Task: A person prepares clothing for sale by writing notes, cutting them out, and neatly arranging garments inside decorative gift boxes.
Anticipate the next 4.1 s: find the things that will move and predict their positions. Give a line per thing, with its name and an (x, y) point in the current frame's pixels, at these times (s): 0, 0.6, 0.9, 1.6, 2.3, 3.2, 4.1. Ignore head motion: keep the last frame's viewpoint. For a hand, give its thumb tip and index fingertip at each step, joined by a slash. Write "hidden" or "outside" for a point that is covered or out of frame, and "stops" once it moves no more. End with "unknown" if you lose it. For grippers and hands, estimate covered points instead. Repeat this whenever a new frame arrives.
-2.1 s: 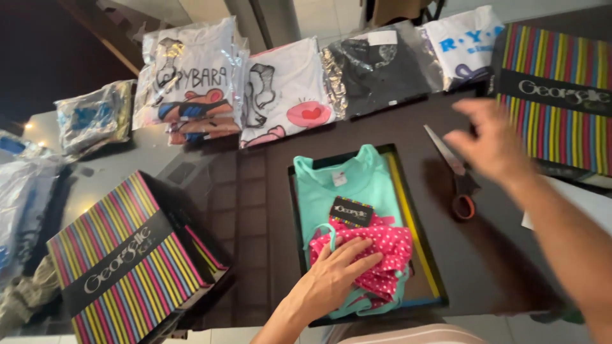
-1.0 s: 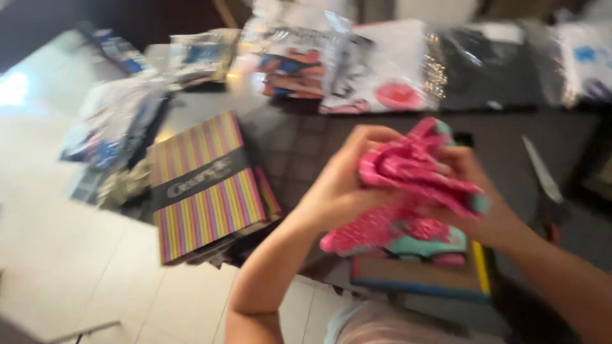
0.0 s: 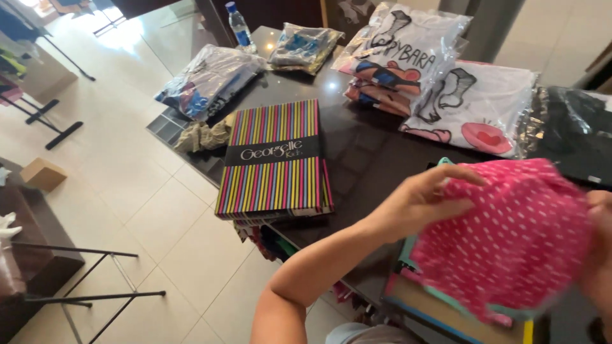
pink polka-dot shorts: (502, 237) (525, 222) outside outside (513, 225) (486, 279) hidden
mint green shirt with scrunchie: (413, 253) (413, 253) (469, 231) (453, 219) (437, 118) (499, 189) (460, 242)
black gift box base: (459, 311) (459, 311) (459, 311) (459, 311) (459, 311) (459, 288) (474, 250)
left hand: (471, 214)/(487, 180) (468, 213)/(492, 178) (449, 292)/(504, 310) (444, 268)/(469, 267) (427, 139)/(442, 90) (481, 240)/(497, 244) (469, 322)/(508, 294)

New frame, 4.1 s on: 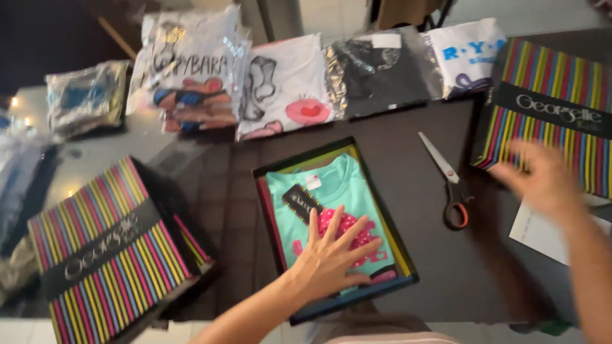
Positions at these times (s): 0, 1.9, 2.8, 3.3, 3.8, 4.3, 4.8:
striped gift box lid: (553, 110) (507, 86) (338, 208) (339, 200) (333, 201) (319, 195) (319, 195)
orange and clear pen: hidden hidden hidden hidden (522, 131) (522, 131) (539, 116)
small white notepad: (545, 231) (545, 231) (545, 231) (545, 231) (545, 231) (545, 231) (568, 205)
left hand: (370, 282)/(381, 240) (326, 247)/(315, 201) (287, 229)/(271, 204) (287, 228)/(281, 203) (324, 287)/(313, 242) (383, 302)/(390, 275) (588, 286)/(588, 233)
right hand: (495, 168)/(507, 145) (542, 127)/(528, 115) (378, 146)/(378, 142) (375, 152)/(382, 158) (381, 195)/(375, 169) (524, 157)/(538, 155) (526, 135)/(539, 138)

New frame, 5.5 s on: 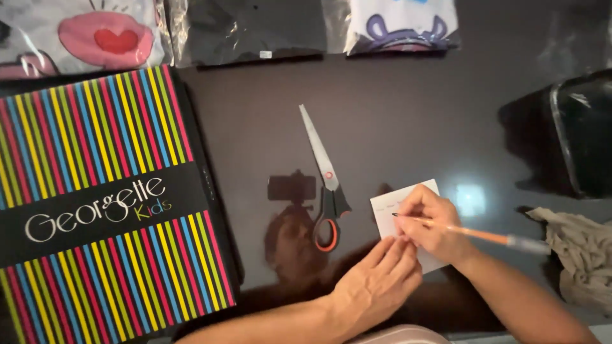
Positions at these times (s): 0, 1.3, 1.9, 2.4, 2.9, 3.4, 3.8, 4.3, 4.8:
orange and clear pen: (469, 232) (435, 248) (438, 247) (436, 246) (438, 247) (443, 246) (445, 243) (463, 132) (490, 152)
small white notepad: (413, 227) (406, 212) (407, 211) (407, 211) (407, 212) (408, 210) (409, 209) (409, 216) (424, 226)
left hand: (404, 281)/(418, 261) (408, 278)/(410, 256) (407, 278)/(410, 259) (408, 277)/(409, 258) (407, 278)/(411, 257) (408, 276)/(410, 258) (410, 273)/(409, 257) (405, 246)/(411, 213) (390, 222)/(395, 199)
right hand: (402, 219)/(408, 218) (384, 218)/(399, 228) (387, 217)/(400, 228) (388, 215)/(399, 225) (390, 216)/(401, 225) (391, 215)/(402, 223) (396, 213)/(408, 222) (444, 171)/(459, 176) (447, 223)/(455, 221)

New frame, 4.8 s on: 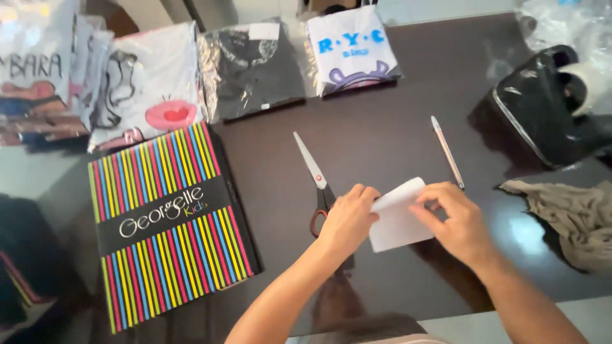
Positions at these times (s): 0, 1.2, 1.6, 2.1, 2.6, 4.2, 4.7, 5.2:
striped gift box lid: (167, 220) (167, 220) (167, 220) (190, 209) (193, 250) (261, 206) (255, 182) (255, 182)
small white notepad: (400, 216) (414, 230) (400, 220) (400, 220) (400, 220) hidden hidden hidden
left hand: (377, 222)/(375, 201) (392, 236)/(386, 237) (309, 315)/(314, 285) outside/(123, 284) outside outside outside outside
right hand: (414, 208)/(418, 204) (398, 233)/(403, 232) (379, 244)/(382, 243) (268, 300)/(270, 302) outside unknown

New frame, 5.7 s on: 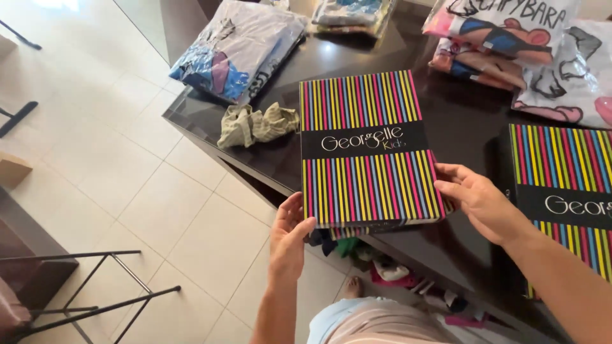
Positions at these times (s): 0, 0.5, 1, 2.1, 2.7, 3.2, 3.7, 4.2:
striped gift box lid: (365, 143) (373, 140) (382, 133) (490, 104) (377, 133) (524, 183) (566, 196) (551, 182)
black gift box base with red shirt: (368, 227) (357, 225) (342, 221) (372, 156) (383, 231) hidden hidden hidden
striped gift box lid: (368, 232) (368, 232) (368, 232) (368, 232) (368, 232) (368, 232) (368, 232) (373, 161)
left hand: (313, 218)/(300, 193) (311, 228)/(290, 189) (312, 231)/(301, 178) (347, 187)/(359, 149) (338, 226)/(327, 188) (401, 279)/(399, 204) (353, 256)/(353, 219) (317, 227)/(315, 214)
right hand: (440, 180)/(431, 166) (443, 187)/(443, 162) (462, 177)/(452, 160) (515, 169)/(496, 161) (433, 179)/(446, 149) (586, 249)/(568, 234) (543, 254)/(562, 212) (431, 211)/(443, 191)

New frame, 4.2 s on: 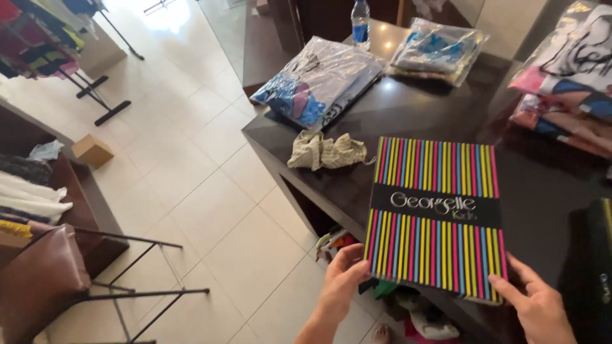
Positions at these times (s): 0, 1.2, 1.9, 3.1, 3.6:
striped gift box lid: (435, 208) (450, 217) (449, 216) (539, 190) (569, 190)
left hand: (366, 261)/(365, 248) (373, 284)/(367, 266) (371, 275)/(380, 264) (375, 207)/(393, 191) (378, 177)/(383, 147)
right hand: (492, 273)/(507, 255) (488, 283)/(493, 283) (509, 285)/(513, 258) outside/(584, 242) outside

